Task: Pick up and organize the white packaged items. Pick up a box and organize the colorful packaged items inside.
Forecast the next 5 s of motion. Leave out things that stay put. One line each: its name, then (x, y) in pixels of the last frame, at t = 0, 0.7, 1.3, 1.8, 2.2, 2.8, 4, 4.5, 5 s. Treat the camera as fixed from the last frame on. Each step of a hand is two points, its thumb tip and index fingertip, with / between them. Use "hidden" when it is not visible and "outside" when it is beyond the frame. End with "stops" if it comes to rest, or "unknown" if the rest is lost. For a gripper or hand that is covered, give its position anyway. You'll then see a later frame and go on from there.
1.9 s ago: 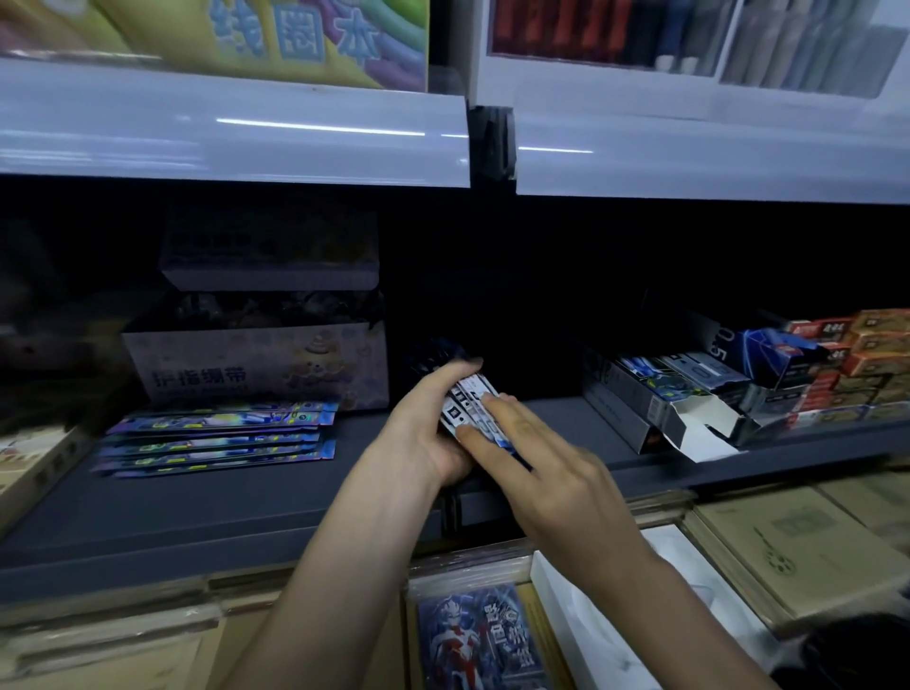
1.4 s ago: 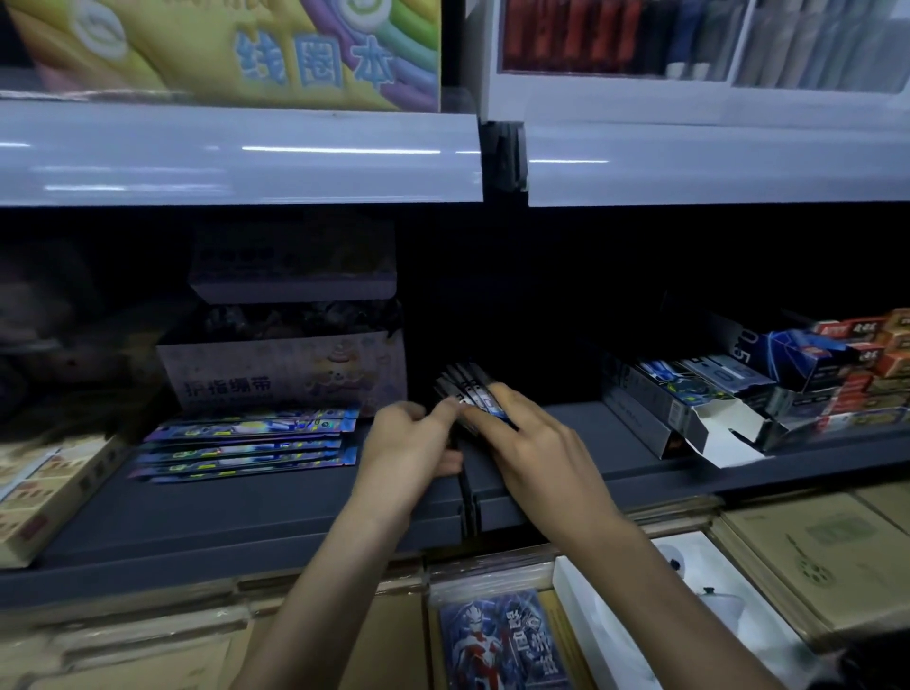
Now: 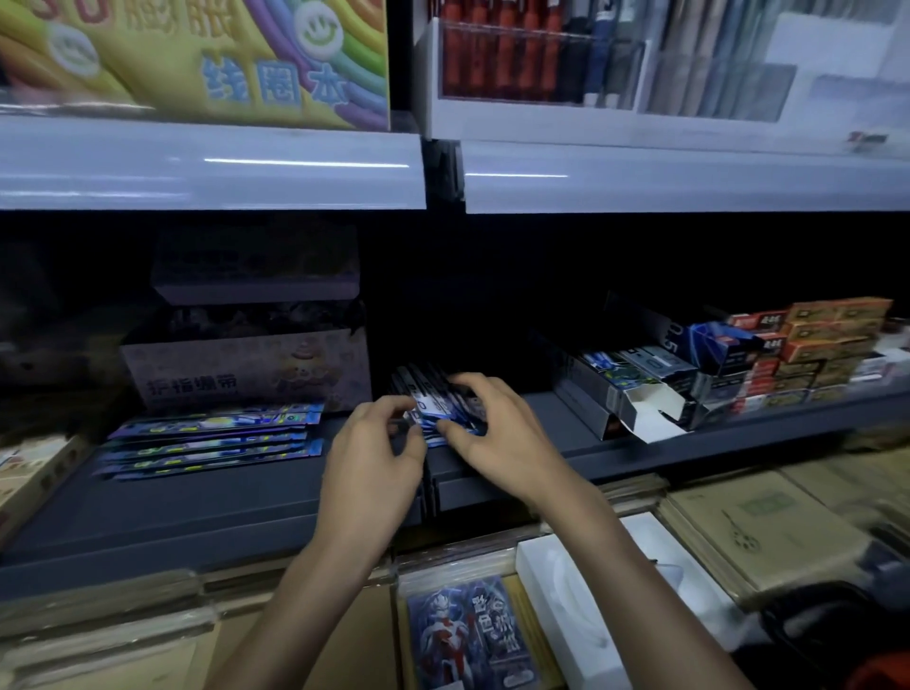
open holographic blue pen box: (621, 390) (611, 386) (639, 380) (553, 452) (463, 500) (386, 483) (103, 464) outside outside
left hand: (415, 425)/(418, 400) (541, 427)/(550, 399) (593, 455)/(597, 405) (601, 524)/(552, 380) (513, 575)/(470, 473) (408, 529)/(389, 464) (56, 484)/(80, 450) outside outside
right hand: (441, 419)/(450, 374) (608, 415)/(648, 398) (715, 408)/(715, 395) (658, 463)/(647, 443) (558, 507)/(552, 493) (496, 481)/(476, 451) (76, 506)/(115, 436) outside (93, 468)/(71, 427)

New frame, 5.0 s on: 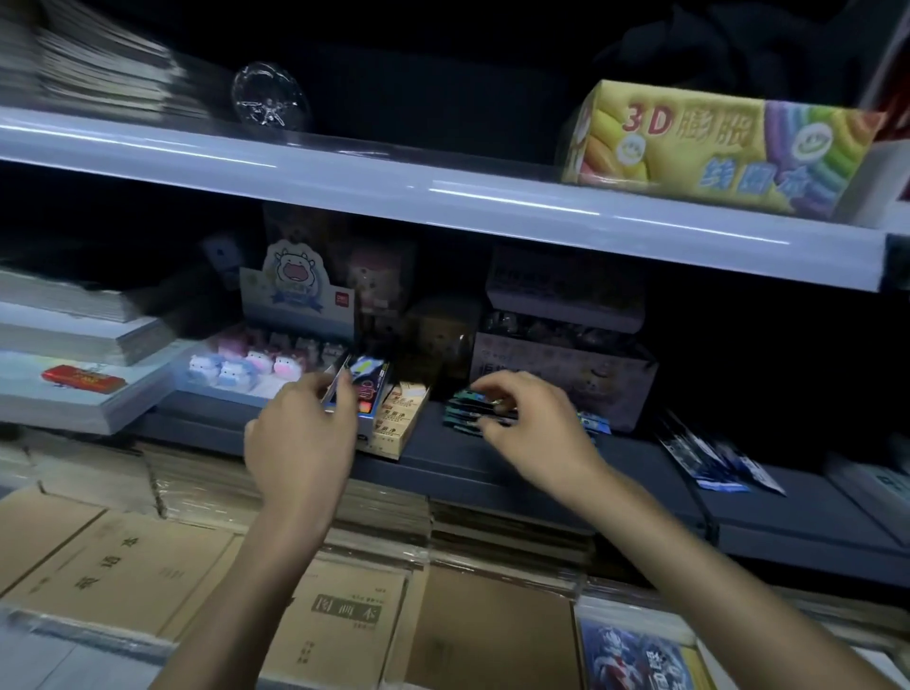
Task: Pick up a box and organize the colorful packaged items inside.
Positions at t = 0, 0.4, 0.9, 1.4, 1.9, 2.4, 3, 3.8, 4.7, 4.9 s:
bundle of colorful holographic pen packets: (491, 413) (508, 416) (536, 419) (541, 419) (529, 418) (508, 412) (498, 407) (534, 366) (571, 412) (594, 411)
left hand: (342, 370)/(332, 383) (441, 427)/(437, 404) (498, 437)/(494, 399) (511, 441)/(508, 399) (487, 439)/(493, 402) (516, 450)/(505, 440) (518, 453)/(498, 451) (518, 432)/(503, 415) (598, 409)/(606, 410) (634, 413)/(625, 405)
right hand: (480, 419)/(470, 386) (540, 423)/(534, 384) (547, 428)/(548, 386) (547, 424)/(544, 383) (546, 421)/(541, 389) (540, 419)/(545, 400) (538, 412)/(536, 402) (581, 390)/(593, 386) (598, 473)/(593, 422) (624, 470)/(618, 430)

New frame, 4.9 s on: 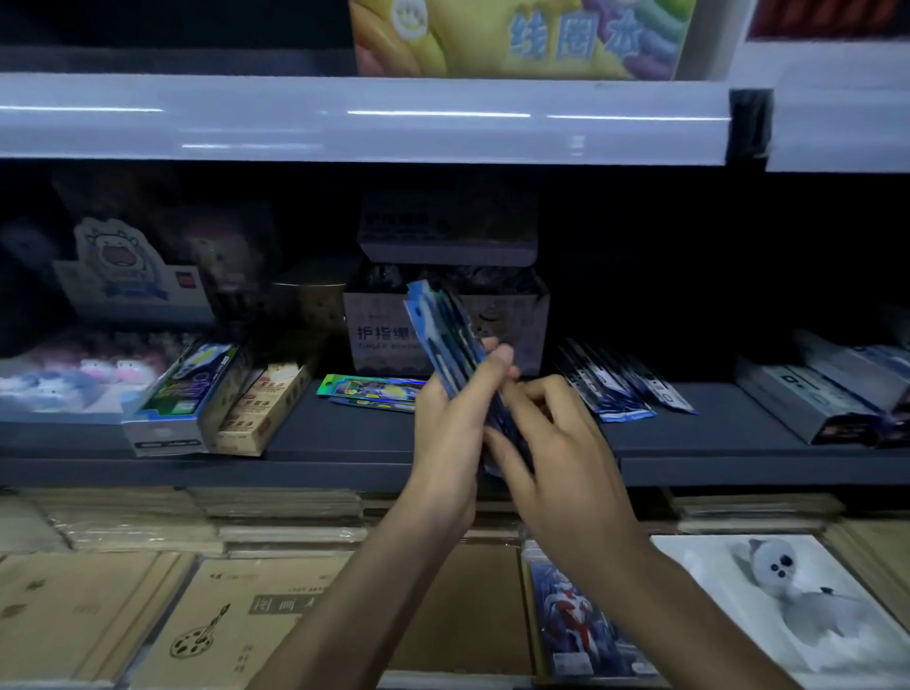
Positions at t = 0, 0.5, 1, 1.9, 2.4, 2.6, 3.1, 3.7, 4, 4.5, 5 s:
bundle of colorful holographic pen packets: (462, 363) (490, 345) (479, 368) (543, 332) (543, 323) (545, 329) (567, 322) (561, 337) (520, 391) (429, 436) (137, 441)
left hand: (504, 357)/(501, 350) (528, 337)/(524, 333) (507, 334)/(523, 342) (550, 377)/(544, 361) (547, 380)/(537, 356) (552, 391)/(546, 366) (560, 394)/(548, 369) (568, 418)/(555, 371) (560, 478)/(558, 479) (483, 486)/(497, 486) (220, 428)/(186, 440)
right hand: (492, 425)/(495, 379) (513, 435)/(520, 353) (500, 418)/(507, 349) (494, 348)/(515, 342) (500, 336)/(527, 335) (504, 345)/(529, 344) (525, 341)/(540, 337) (508, 358)/(536, 353) (492, 389)/(491, 371) (387, 411)/(371, 415) (202, 314)/(194, 371)

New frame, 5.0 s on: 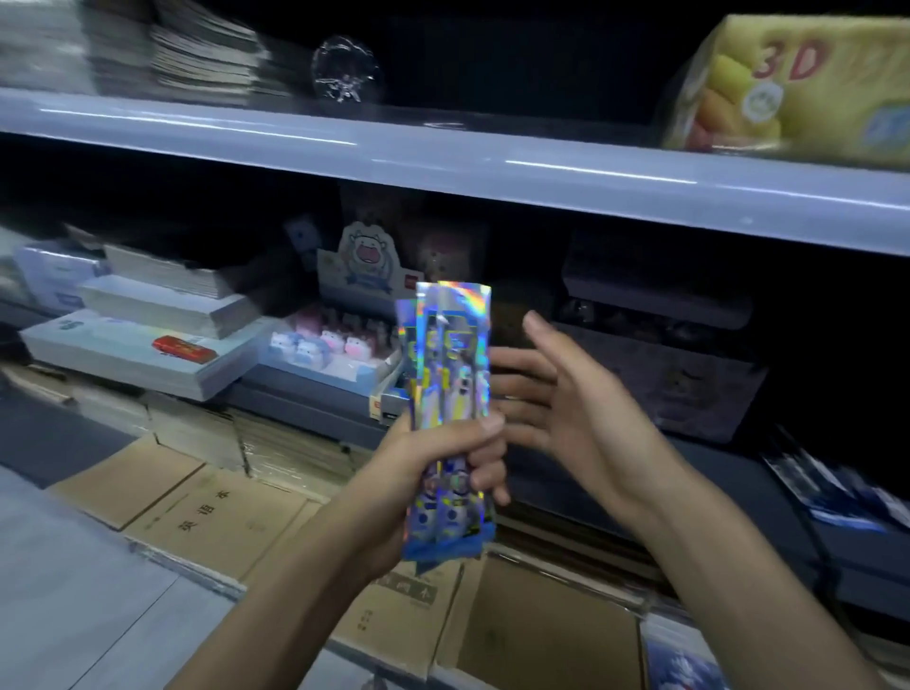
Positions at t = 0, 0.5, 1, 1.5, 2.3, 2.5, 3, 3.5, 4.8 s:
open holographic blue pen box: (390, 396) (423, 377) (493, 383) (693, 513) outside outside outside outside (809, 671)
bundle of colorful holographic pen packets: (448, 420) (314, 406) (399, 422) (612, 492) (713, 643) (747, 689) (766, 676) (754, 678) (750, 648)
single holographic pen packet: hidden hidden hidden hidden hidden hidden (830, 679) outside outside
left hand: (507, 426)/(485, 429) (367, 382)/(359, 400) (449, 398)/(456, 399) (677, 491)/(683, 486) outside/(760, 673) outside outside outside outside/(768, 677)
right hand: (514, 329)/(472, 370) (382, 357)/(423, 379) (461, 414)/(477, 364) (673, 556)/(700, 488) outside (854, 679)/(860, 635) (905, 652)/outside (868, 684)/(884, 686) outside

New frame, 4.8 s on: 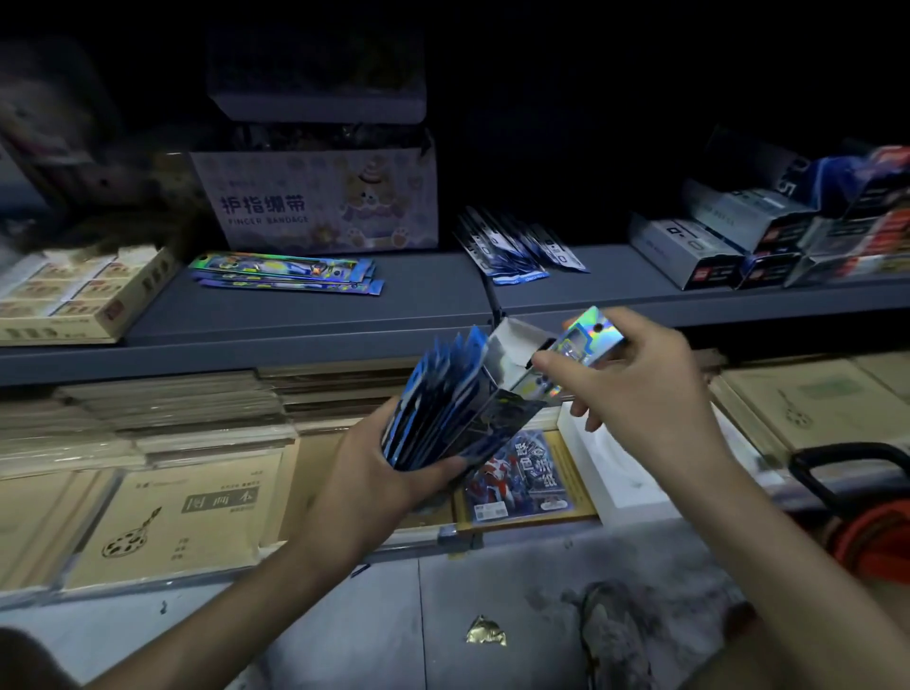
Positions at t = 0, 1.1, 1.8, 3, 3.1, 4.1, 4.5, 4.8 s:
open holographic blue pen box: (498, 405) (490, 509) (494, 501) (471, 426) (471, 420) (502, 484) (503, 487) (493, 476)
bundle of colorful holographic pen packets: (434, 408) (440, 457) (445, 448) (409, 410) (406, 406) (438, 439) (451, 459) (441, 441)
single holographic pen packet: hidden hidden (504, 394) (647, 289) (642, 300) hidden hidden hidden
single holographic pen packet: hidden hidden hidden (442, 349) (439, 350) (481, 394) (533, 342) (556, 338)
left hand: (464, 466)/(445, 424) (477, 520)/(476, 474) (482, 518)/(481, 470) (460, 459)/(441, 423) (456, 455)/(438, 419) (492, 503)/(485, 453) (484, 509)/(477, 466) (483, 489)/(469, 452)
right hand: (540, 354)/(562, 350) (487, 395)/(500, 395) (502, 398)/(526, 341) (658, 274)/(658, 296) (646, 288)/(648, 311) (499, 382)/(520, 348) (566, 324)/(569, 312) (596, 316)/(604, 314)

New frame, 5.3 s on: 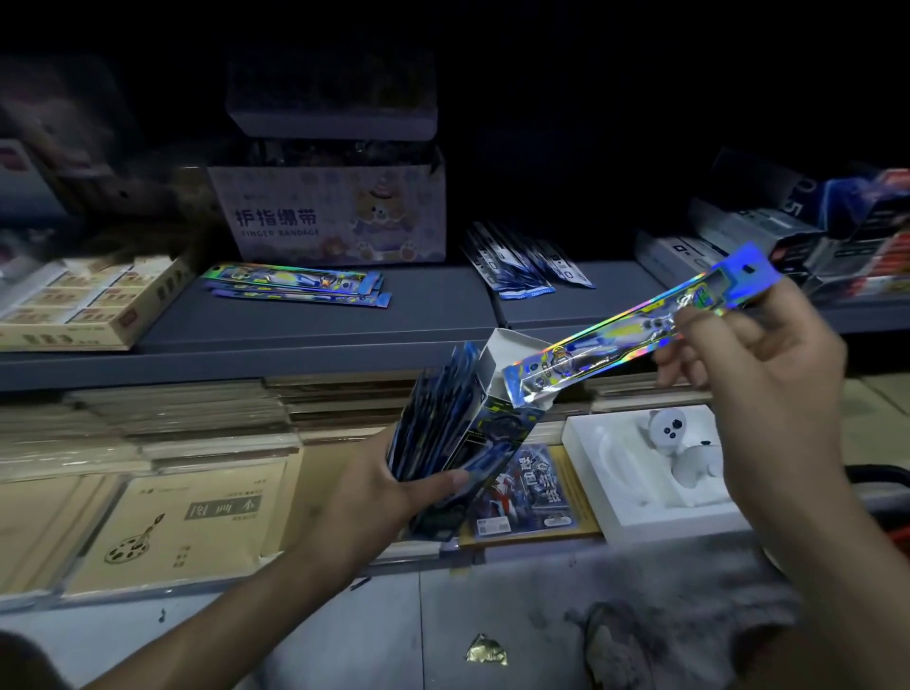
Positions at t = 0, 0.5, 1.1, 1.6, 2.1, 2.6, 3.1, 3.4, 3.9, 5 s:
open holographic blue pen box: (486, 434) (498, 426) (509, 451) (511, 545) (505, 523) (505, 536) (508, 541) (508, 531) (505, 507) (540, 448)
bundle of colorful holographic pen packets: (432, 424) (442, 421) (452, 433) (478, 481) (476, 472) (484, 475) (483, 484) (479, 481) (469, 464) (472, 443)
single holographic pen packet: hidden hidden hidden hidden hidden hidden hidden (514, 425) (568, 365) hidden
left hand: (473, 475)/(448, 453) (473, 474)/(457, 452) (484, 495)/(462, 477) (496, 547)/(500, 505) (473, 542)/(469, 506) (484, 547)/(481, 508) (488, 555)/(481, 519) (486, 550)/(482, 521) (486, 527)/(479, 491) (495, 503)/(481, 477)
right hand: (688, 318)/(688, 312) (678, 323)/(687, 322) (569, 368)/(613, 371) (509, 417)/(495, 391) (531, 412)/(528, 414) (547, 419)/(523, 394) (546, 430)/(523, 426) (579, 390)/(540, 359) (631, 364)/(634, 355) (556, 417)/(593, 377)

